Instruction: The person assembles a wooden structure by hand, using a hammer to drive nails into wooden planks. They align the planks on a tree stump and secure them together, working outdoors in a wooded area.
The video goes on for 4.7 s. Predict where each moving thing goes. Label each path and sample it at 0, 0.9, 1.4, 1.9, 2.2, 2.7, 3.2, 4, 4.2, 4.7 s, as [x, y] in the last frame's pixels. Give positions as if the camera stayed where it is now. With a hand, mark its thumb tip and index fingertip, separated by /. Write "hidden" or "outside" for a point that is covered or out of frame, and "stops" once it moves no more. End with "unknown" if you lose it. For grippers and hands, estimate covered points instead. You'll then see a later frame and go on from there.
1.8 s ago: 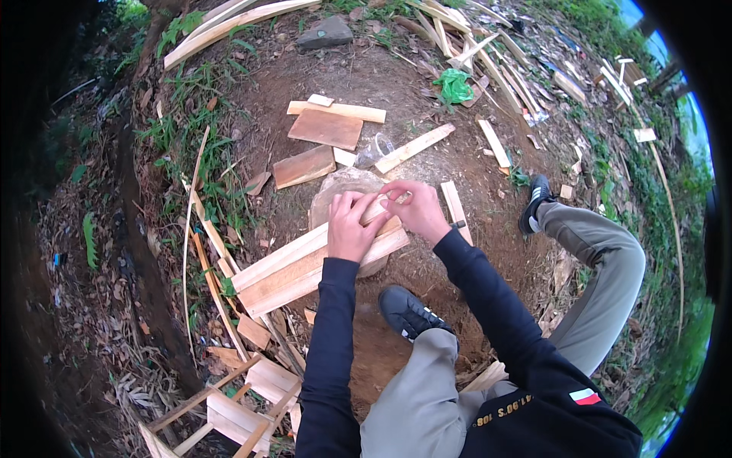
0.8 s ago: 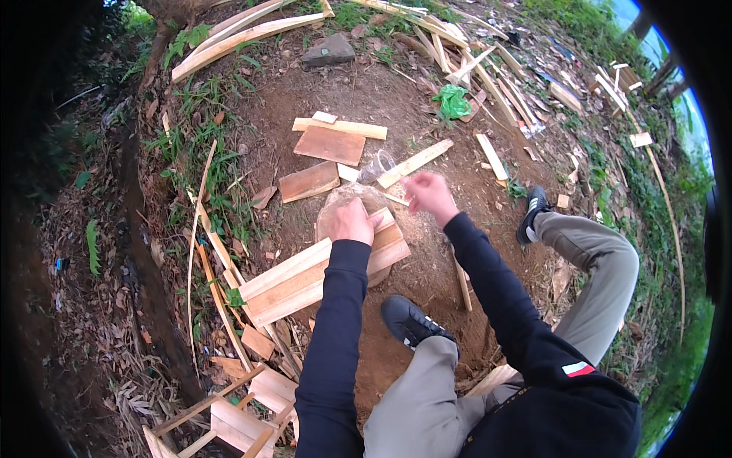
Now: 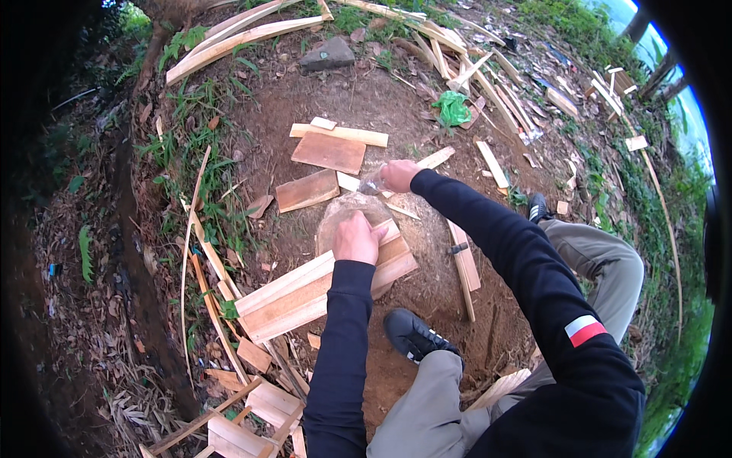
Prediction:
hammer with wooden handle: [463, 278] [463, 278] [463, 278] [463, 278] [463, 278] [463, 278] [466, 275] [472, 264] [472, 258] [471, 247]
small metal nail: hidden [405, 222] [393, 222] [386, 223] [386, 224] [386, 226] [388, 225] [385, 226] stops
left hand: [384, 228]/[366, 233] [380, 230]/[372, 234] [385, 232]/[377, 234] [384, 230]/[376, 231] [392, 232]/[388, 228] [388, 230]/[383, 227] [390, 228]/[384, 226] [385, 228]/[378, 226] stops
right hand: [384, 185]/[380, 182] [412, 208]/[411, 209] [398, 220]/[399, 215] [394, 223]/[396, 218] [394, 223]/[395, 220] [425, 209]/[428, 211] [461, 292]/[473, 289] [462, 285]/[459, 290] [465, 277]/[463, 286] [460, 285]/[453, 289]

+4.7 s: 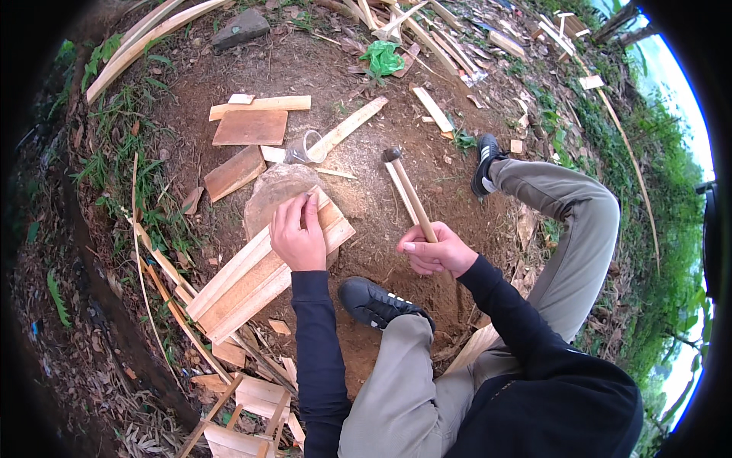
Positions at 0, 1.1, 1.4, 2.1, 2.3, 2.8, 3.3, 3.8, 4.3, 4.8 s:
hammer with wooden handle: [413, 200] [412, 198] [411, 198] [430, 194] [436, 192] [390, 197] [364, 201] [362, 202] [374, 186] [363, 193]
right hand: [408, 245]/[400, 250] [404, 243]/[396, 246] [404, 243]/[398, 247] [447, 218]/[457, 260] [454, 222]/[469, 262] [397, 231]/[401, 221] [392, 227]/[405, 218] [387, 224]/[404, 217] [394, 219]/[409, 216] [393, 216]/[408, 210]

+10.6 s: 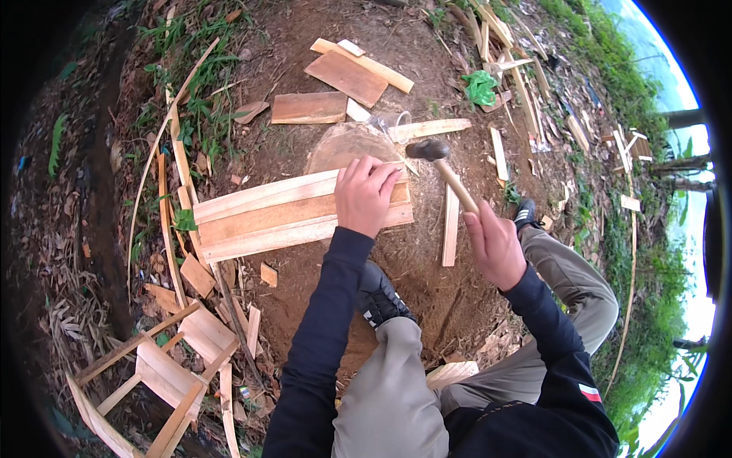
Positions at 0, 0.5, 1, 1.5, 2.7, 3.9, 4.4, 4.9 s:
panel of light wooden planks: [302, 213] [302, 213] [302, 213] [312, 210] [336, 206] [314, 207] stops
hammer with wooden handle: [456, 187] [454, 187] [462, 175] [437, 153] [433, 162] [427, 147] [449, 150] [451, 151]
small metal nail: hidden hidden hidden hidden [393, 187] hidden [397, 195] [400, 200]
left hand: [397, 175]/[391, 171] [399, 174]/[393, 170] [397, 180]/[388, 164] [388, 188]/[382, 163] unknown
right hand: [461, 216]/[474, 222] [462, 216]/[477, 222] [462, 203]/[473, 216] [398, 178]/[407, 175] [393, 192]/[419, 197] [391, 176]/[411, 176] [406, 190]/[432, 184] [408, 192]/[434, 187]

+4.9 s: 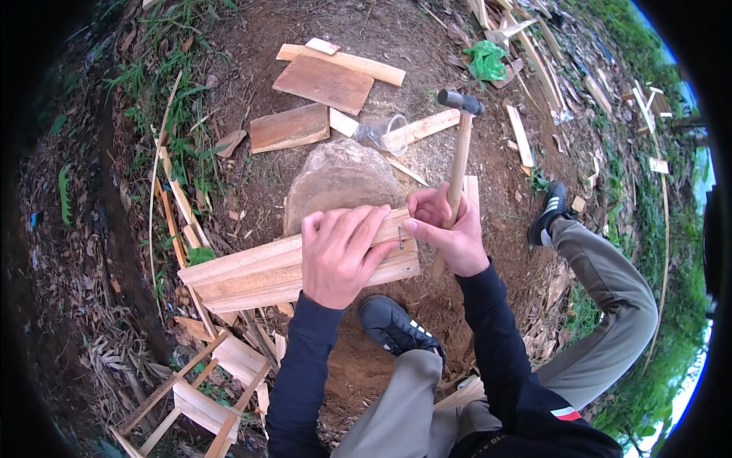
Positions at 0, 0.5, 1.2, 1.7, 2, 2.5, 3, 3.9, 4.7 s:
panel of light wooden planks: [301, 267] [301, 277] [301, 274] [306, 261] [314, 259] [310, 259] [299, 258] [301, 253] [301, 251]
hammer with wooden handle: [459, 164] [468, 166] [470, 170] [443, 157] [441, 155] [422, 141] [419, 130] [467, 201] [449, 216]
small metal nail: [400, 237] [406, 255] [406, 256] hidden hidden hidden hidden hidden hidden
left hand: [387, 245]/[385, 210] [389, 256]/[373, 222] [383, 255]/[356, 235] [381, 226]/[371, 192] [379, 220]/[371, 190] [377, 217]/[366, 191] [376, 195]/[370, 187] [366, 147]/[341, 143] [368, 146]/[344, 143]
right hand: [409, 226]/[442, 214] [412, 234]/[449, 215] [412, 234]/[451, 215] [394, 198]/[429, 185] [393, 194]/[427, 181] [390, 192]/[418, 178] [385, 182]/[411, 172] [469, 234]/[479, 242] [473, 243]/[494, 244]

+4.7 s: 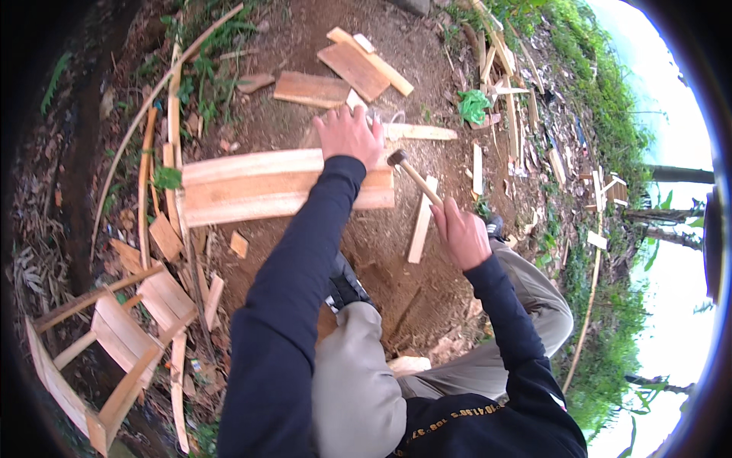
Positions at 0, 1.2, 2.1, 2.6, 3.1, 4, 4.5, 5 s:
hammer with wooden handle: [423, 187] [425, 174] [420, 133] [410, 138] [414, 133] [402, 134] [409, 129] [424, 180]
left hand: [377, 124]/[359, 115] [375, 123]/[357, 116] [375, 123]/[356, 116] [383, 124]/[372, 119] [392, 129]/[377, 126] [376, 161]/[378, 156] stops
right hand: [436, 210]/[451, 216] [437, 204]/[452, 209] [391, 162]/[405, 158] [388, 160]/[397, 159] [387, 163]/[395, 158] [387, 166]/[393, 162] [389, 165]/[409, 167] [439, 206]/[453, 212]

